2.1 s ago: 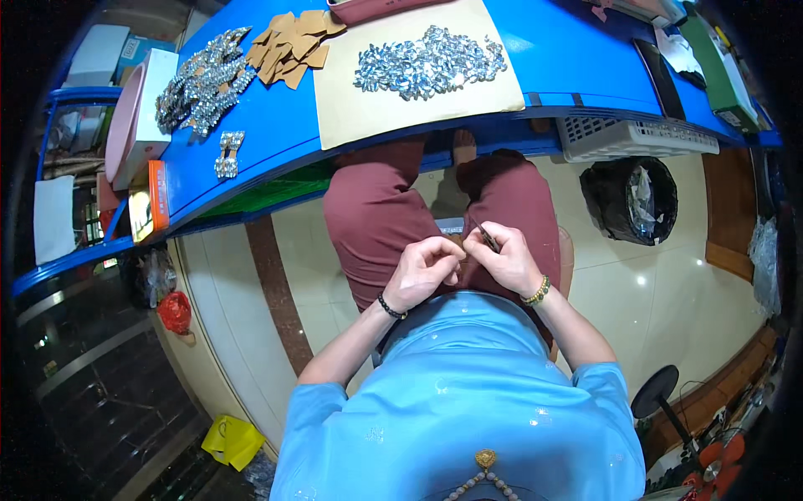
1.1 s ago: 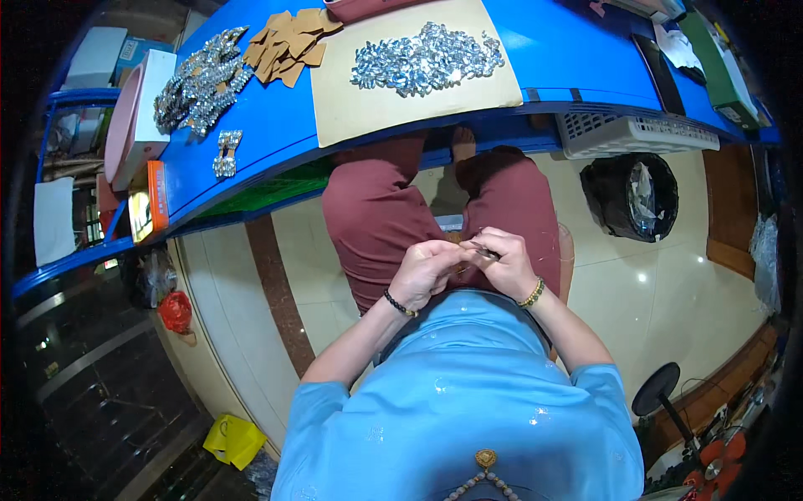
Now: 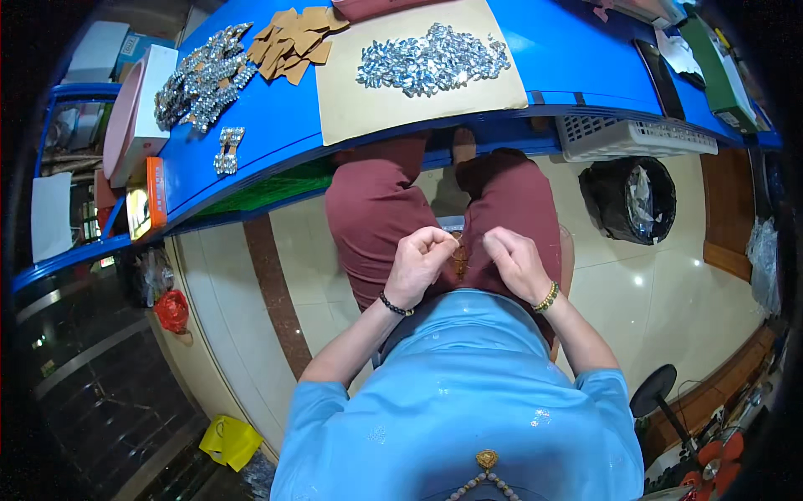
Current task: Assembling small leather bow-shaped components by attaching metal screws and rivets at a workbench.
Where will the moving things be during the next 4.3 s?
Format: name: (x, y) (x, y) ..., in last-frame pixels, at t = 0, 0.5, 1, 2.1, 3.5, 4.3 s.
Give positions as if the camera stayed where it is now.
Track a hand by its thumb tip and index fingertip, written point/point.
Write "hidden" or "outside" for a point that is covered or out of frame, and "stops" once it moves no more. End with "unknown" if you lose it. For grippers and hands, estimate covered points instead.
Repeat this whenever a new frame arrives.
metal thread snips: hidden hidden (518, 152) (551, 75) stops
pile of loose silver rhinestones: (433, 61) (433, 61) (433, 61) (433, 61) (433, 61) (403, 56)
left hand: (453, 243)/(455, 247) (452, 240)/(455, 245) (461, 266)/(465, 269) (190, 306)/(194, 306) (431, 120)/(429, 99) (468, 69)/(468, 63)
right hand: (486, 239)/(486, 243) (471, 247)/(475, 250) (523, 161)/(525, 156) (563, 262)/(557, 266) (682, 328)/(676, 325) (615, 273)/(611, 281)

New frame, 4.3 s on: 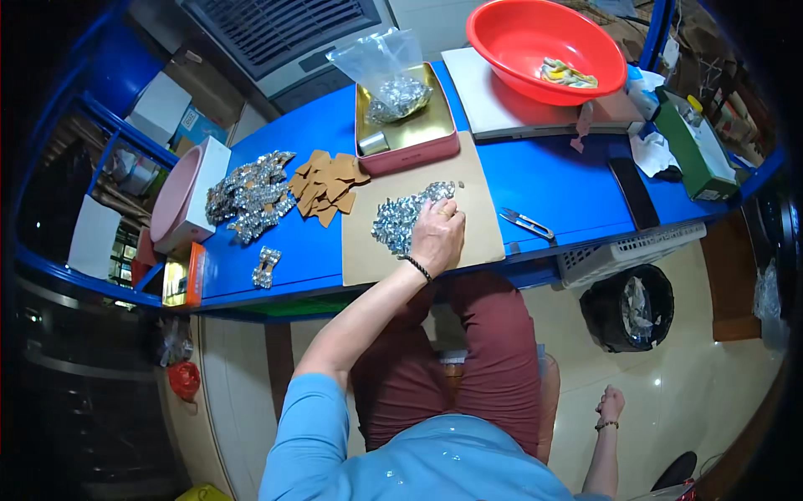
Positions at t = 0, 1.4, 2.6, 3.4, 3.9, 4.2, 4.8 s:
brown leather bow piece: hidden hidden hidden (427, 346) (419, 355) (422, 357) (423, 366)
left hand: (460, 226)/(460, 221) (358, 222)/(359, 218) (327, 193)/(329, 189) (425, 338)/(419, 322) (426, 354)/(426, 350) (431, 357)/(432, 353) (431, 362)/(432, 357)
right hand: (610, 385)/(607, 393) (497, 347)/(498, 353) (488, 351)/(488, 356) (441, 342)/(439, 339) (449, 362)/(450, 360) stops

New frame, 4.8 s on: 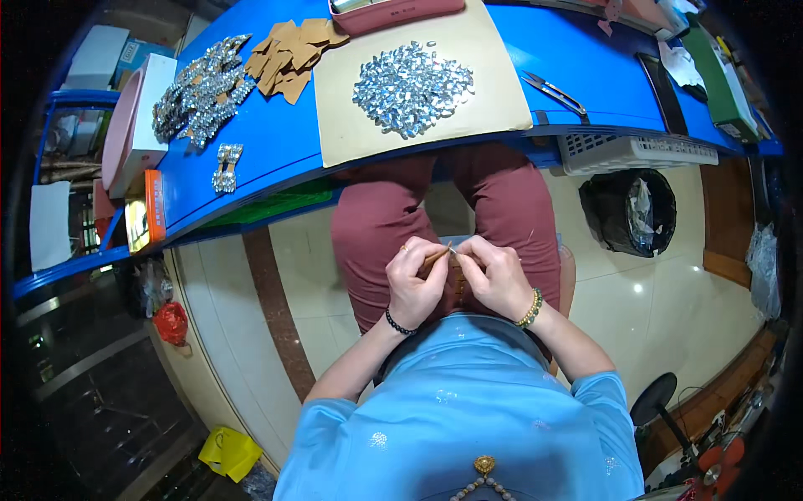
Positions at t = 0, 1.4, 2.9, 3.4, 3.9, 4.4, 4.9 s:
needle with clear thread: (452, 250) (430, 226) (468, 269) (467, 270) (473, 253) (481, 232) (446, 258)
brown leather bow piece: (433, 259) (298, 268) (449, 291) (448, 292) (446, 289) (332, 250) (224, 292)
left hand: (442, 254)/(443, 248) (254, 233)/(254, 221) (456, 268)/(462, 267) (455, 272)/(462, 270) (459, 273)/(462, 272) (339, 238)/(341, 232) (216, 273)/(216, 270)
right hand: (465, 255)/(462, 251) (639, 218)/(636, 215) (477, 272)/(472, 274) (476, 275)/(471, 278) (471, 273)/(471, 276) (616, 220)/(612, 213) (686, 242)/(682, 236)

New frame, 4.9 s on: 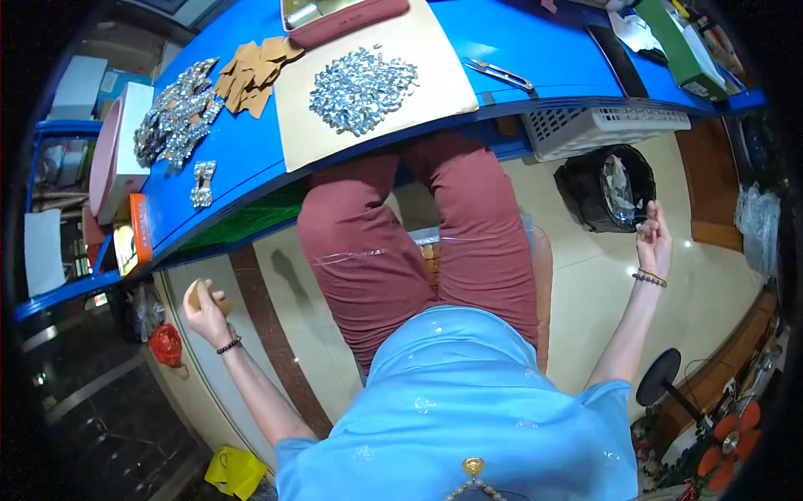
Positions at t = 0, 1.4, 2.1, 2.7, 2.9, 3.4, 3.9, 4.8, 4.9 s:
needle with clear thread: (408, 245) (450, 238) (485, 239) (398, 245) (388, 250) (416, 243) (436, 292) (469, 170) (497, 177)
brown leather bow piece: (208, 301) (212, 296) (216, 295) (218, 291) (219, 290) (244, 285) (342, 289) hidden hidden
left hand: (199, 282)/(199, 280) (203, 277)/(202, 274) (207, 275)/(206, 274) (213, 274)/(213, 273) (216, 276)/(215, 273) (245, 277)/(238, 264) (335, 257)/(321, 239) (365, 155)/(368, 152) (369, 161)/(373, 156)
right hand: (664, 209)/(659, 204) (658, 215)/(657, 207) (665, 217)/(659, 212) (659, 223)/(656, 211) (659, 223)/(656, 218) (663, 234)/(662, 229) (644, 227)/(639, 228) (447, 228)/(440, 222) (463, 260)/(453, 256)

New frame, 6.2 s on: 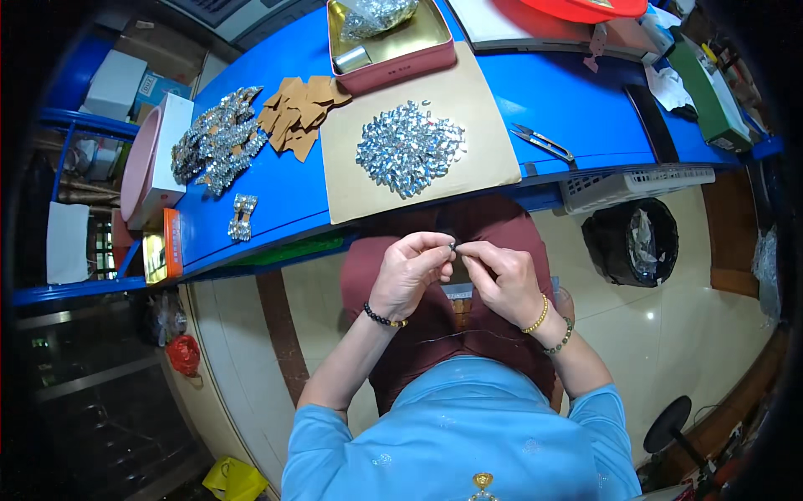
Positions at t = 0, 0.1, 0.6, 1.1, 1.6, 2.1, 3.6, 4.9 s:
needle with clear thread: (464, 332) (465, 332) (466, 332) (467, 349) (468, 345) (470, 337) (448, 329) (437, 325)
left hand: (444, 248)/(449, 240) (445, 249)/(450, 241) (447, 251)/(452, 243) (463, 264)/(467, 259) (460, 266)/(460, 257) (408, 199)/(401, 196) (424, 222)/(433, 227) (412, 204)/(410, 201)
right hand: (470, 260)/(466, 252) (471, 260)/(466, 252) (472, 259)/(468, 251) (472, 249)/(474, 247) (483, 239)/(485, 241) (470, 246)/(473, 250) (453, 241)/(450, 230) (464, 230)/(464, 233)

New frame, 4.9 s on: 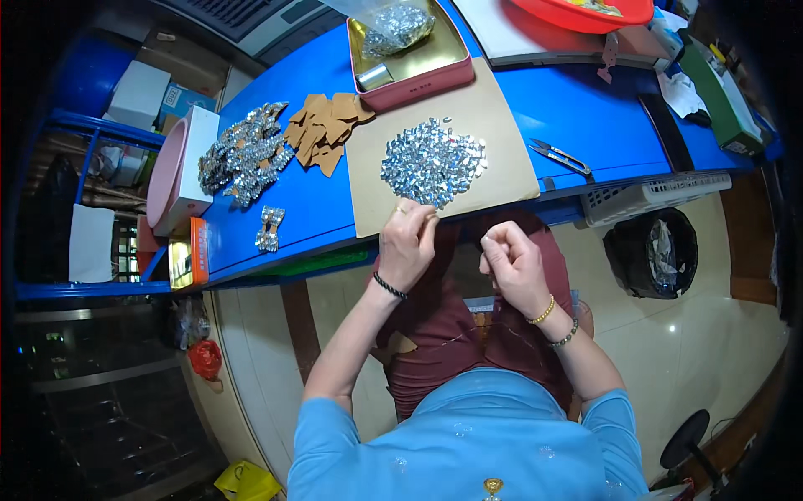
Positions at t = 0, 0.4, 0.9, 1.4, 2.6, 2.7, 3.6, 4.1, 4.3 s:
needle with clear thread: (458, 336) (456, 346) (440, 345) hidden hidden hidden hidden (443, 334) (439, 339)
left hand: (435, 218)/(433, 215) (429, 206)/(427, 203) (455, 235)/(451, 234) (461, 242)/(457, 239) (461, 248)/(460, 249) (460, 251)/(461, 252) (474, 281)/(479, 281) (443, 211)/(440, 206) (442, 207)/(439, 201)
right hand: (485, 243)/(485, 247) (478, 246)/(479, 250) (477, 248)/(474, 241) (478, 252)/(473, 243) (480, 259)/(476, 254) (481, 260)/(477, 254) (482, 257)/(480, 260) (485, 249)/(485, 254) (483, 248)/(484, 252)

